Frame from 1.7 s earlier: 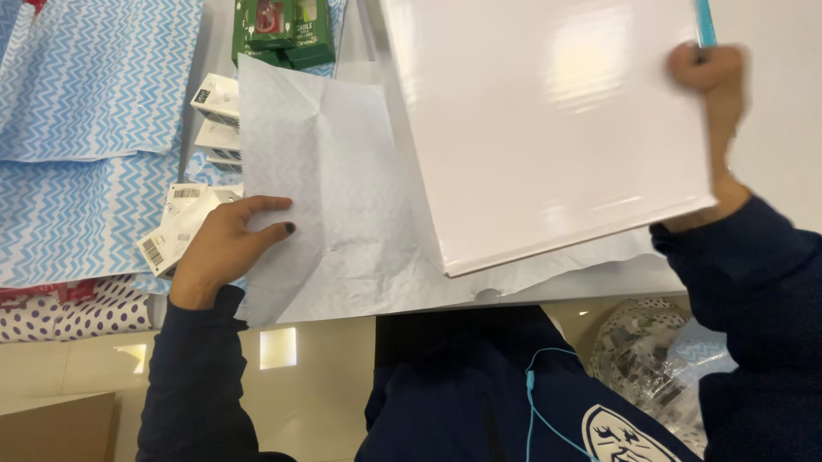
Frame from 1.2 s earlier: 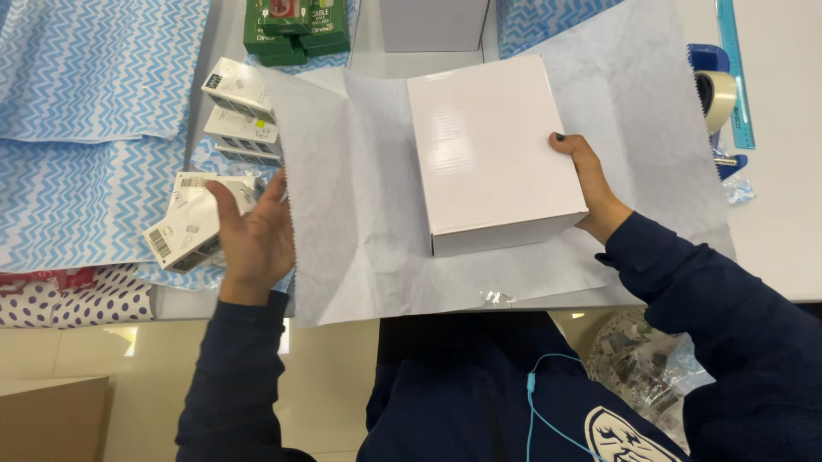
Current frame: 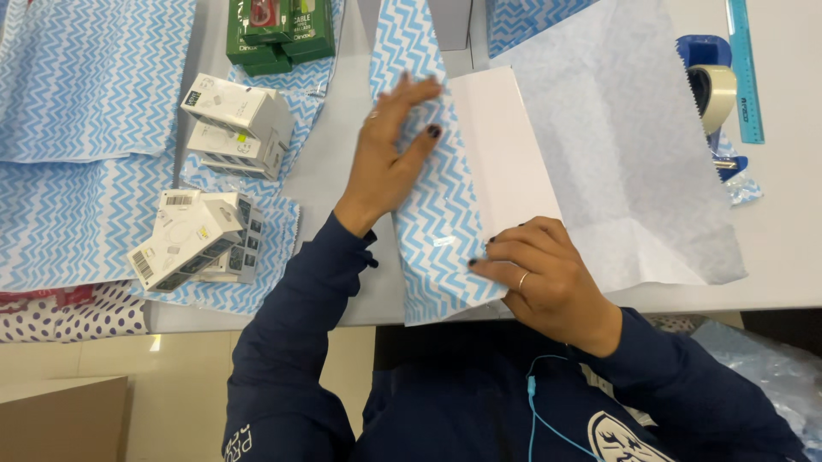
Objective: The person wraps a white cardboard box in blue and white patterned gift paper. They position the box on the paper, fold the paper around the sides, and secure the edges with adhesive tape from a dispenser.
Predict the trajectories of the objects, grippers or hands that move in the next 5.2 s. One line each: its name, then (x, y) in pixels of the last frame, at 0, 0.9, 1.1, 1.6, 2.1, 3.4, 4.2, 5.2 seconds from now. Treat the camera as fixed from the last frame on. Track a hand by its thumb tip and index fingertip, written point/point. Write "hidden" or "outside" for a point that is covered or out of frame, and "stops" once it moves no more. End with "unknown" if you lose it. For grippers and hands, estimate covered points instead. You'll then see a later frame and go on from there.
white cardboard box: (498, 167) (457, 159) (456, 160) (474, 149) (477, 152) (475, 148) (475, 155) (512, 136)
blue zigzag wrapping paper sheet: (539, 173) (495, 207) (495, 207) (495, 207) (495, 207) (478, 179) (444, 183) (540, 153)
left hand: (433, 129)/(441, 91) (370, 418)/(265, 255) (417, 266)/(393, 212) (424, 240)/(400, 179) (429, 256)/(408, 185) (257, 249)/(245, 216) (276, 223)/(260, 201) (380, 35)/(415, 36)
right hand: (509, 262)/(475, 268) (501, 231)/(522, 209) (524, 227)/(527, 207) (549, 216)/(542, 188) (540, 225)/(543, 195) (507, 222)/(515, 181) (516, 230)/(523, 186) (495, 289)/(478, 288)

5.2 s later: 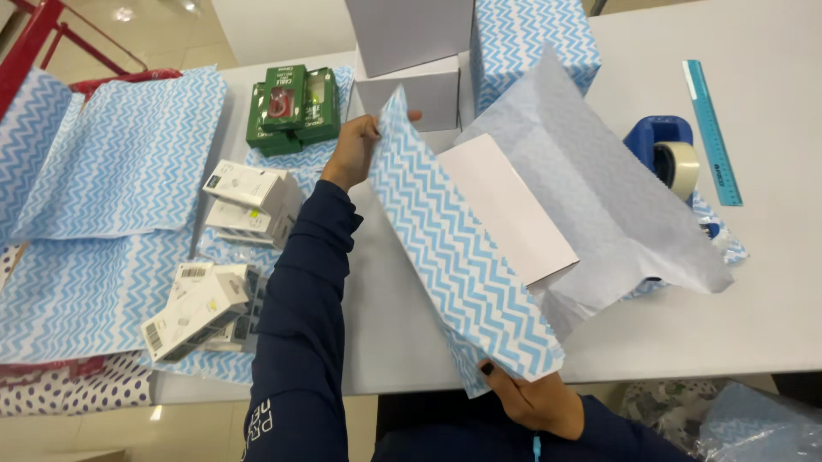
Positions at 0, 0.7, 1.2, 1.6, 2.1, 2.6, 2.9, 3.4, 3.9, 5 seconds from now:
white cardboard box: (498, 218) (500, 215) (493, 222) hidden hidden hidden hidden hidden hidden (452, 235)
blue zigzag wrapping paper sheet: (527, 231) (524, 233) (516, 241) (477, 253) (476, 256) (477, 257) (473, 255) (452, 251) (453, 244) (468, 268)
left hand: (376, 134)/(408, 133) (409, 167)/(396, 124) (451, 311)/(458, 249) (436, 264)/(455, 247) (436, 266)/(468, 237) (428, 262)/(462, 240) (398, 279)/(361, 223) (405, 258)/(366, 193) (414, 259)/(467, 258) (403, 350)/(382, 286)
right hand: (490, 366)/(475, 364) (521, 401)/(504, 397) (638, 193)/(663, 170) (530, 266)/(513, 250) (555, 298)/(569, 265) (629, 250)/(627, 224) (537, 270)/(520, 204) (503, 366)/(519, 220) (463, 342)/(548, 304) (561, 321)/(570, 280)

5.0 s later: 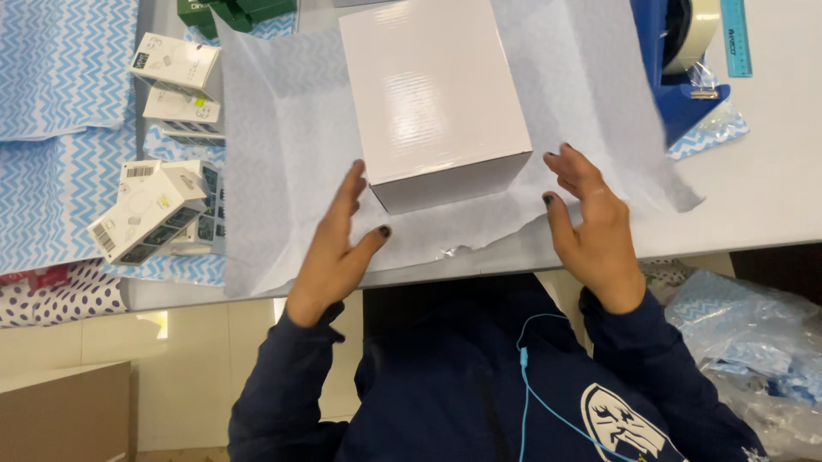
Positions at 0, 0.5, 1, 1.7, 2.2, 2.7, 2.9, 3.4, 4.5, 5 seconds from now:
white cardboard box: (434, 100) (437, 101) (440, 98) (470, 90) (470, 90) (470, 90) (470, 90) hidden hidden hidden
blue zigzag wrapping paper sheet: (450, 148) (450, 148) (450, 148) (447, 123) (510, 107) (508, 108) (486, 101) (438, 103) (435, 114) (444, 109)
left hand: (385, 232)/(358, 165) (386, 247)/(374, 182) (381, 240)/(371, 183) (269, 160)/(264, 169) (428, 184)/(453, 180) (424, 164)/(413, 99) (428, 164)/(418, 102) (424, 167)/(445, 118) (364, 86)/(336, 47) (408, 84)/(354, 21)
right hand: (552, 195)/(565, 148) (524, 218)/(528, 171) (520, 220)/(528, 170) (674, 159)/(672, 157) (513, 218)/(536, 147) (680, 167)/(687, 170) (624, 139)/(627, 135) (457, 199)/(437, 193) (491, 94)/(500, 38) (485, 126)/(517, 39)

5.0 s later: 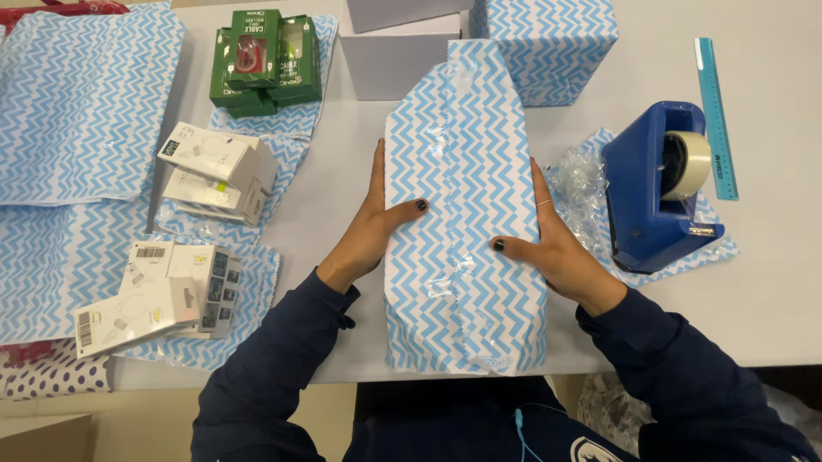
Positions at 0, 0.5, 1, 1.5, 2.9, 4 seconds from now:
white cardboard box: hidden hidden hidden hidden (434, 295) (424, 250)
blue zigzag wrapping paper sheet: (462, 216) (481, 209) (478, 213) (482, 215) (440, 292) (439, 297)
left hand: (435, 202)/(386, 135) (452, 193)/(477, 183) (453, 241)/(468, 174) (479, 242)/(477, 172) (353, 341)/(336, 331) (356, 360)/(344, 288)
right hand: (502, 237)/(532, 159) (488, 276)/(518, 166) (491, 280)/(516, 171) (490, 285)/(520, 180) (542, 343)/(515, 295) (510, 340)/(501, 284)

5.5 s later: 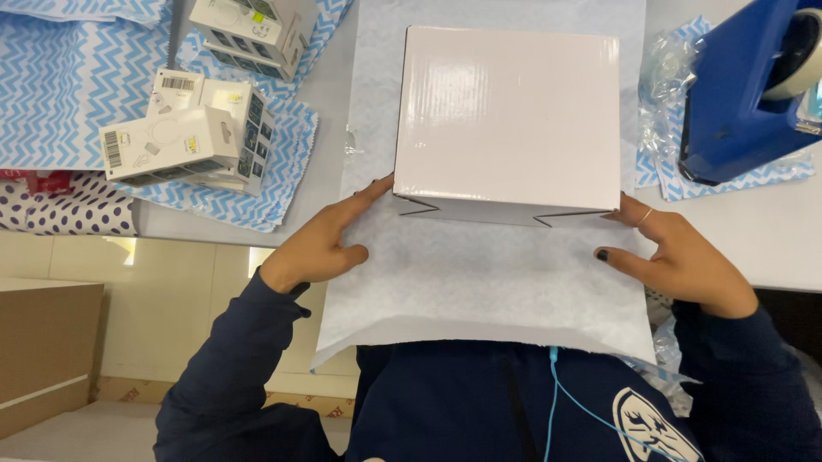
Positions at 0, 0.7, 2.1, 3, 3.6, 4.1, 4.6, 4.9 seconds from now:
white cardboard box: (507, 126) (529, 90) (529, 90) hidden hidden hidden hidden hidden
blue zigzag wrapping paper sheet: (495, 193) (495, 193) (522, 89) (528, 127) (517, 124) (540, 118) (525, 125) (521, 126)
left hand: (356, 252)/(391, 180) (361, 271)/(395, 206) (523, 233)/(547, 161) (544, 193)/(541, 135) (523, 210)/(501, 88) (538, 126)/(508, 121) (520, 121)/(501, 107) (522, 118)/(528, 47)
right hand: (601, 253)/(583, 194) (624, 291)/(600, 231) (727, 43)/(734, 11) (588, 57)/(604, 68) (653, 86)/(578, 62) (642, 156)/(595, 120) (621, 130)/(634, 129) (615, 127)/(633, 99)

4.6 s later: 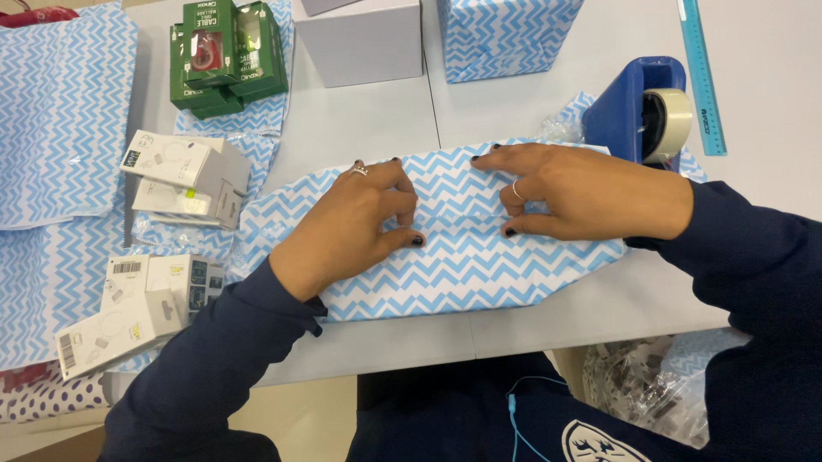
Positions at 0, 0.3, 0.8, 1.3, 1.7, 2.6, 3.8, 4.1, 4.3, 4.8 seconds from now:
blue zigzag wrapping paper sheet: (437, 234) (436, 232) (432, 227) (448, 226) (458, 229) (463, 206) (457, 210) (460, 212) stops
left hand: (422, 241)/(401, 235) (423, 240)/(416, 175) (373, 223)/(369, 191) (406, 246)/(353, 157) (422, 245)/(358, 157) (457, 249)/(466, 197) (477, 290)/(481, 283) (474, 289)/(484, 281) (475, 291)/(481, 283) (432, 243)/(449, 241)
right hand: (509, 234)/(525, 226) (509, 227)/(515, 202) (524, 186)/(499, 193) (501, 181)/(517, 123) (467, 190)/(457, 142) (454, 185)/(443, 129) (532, 327)/(531, 298) (585, 355)/(585, 355) (626, 308)/(608, 310) (477, 225)/(440, 188)

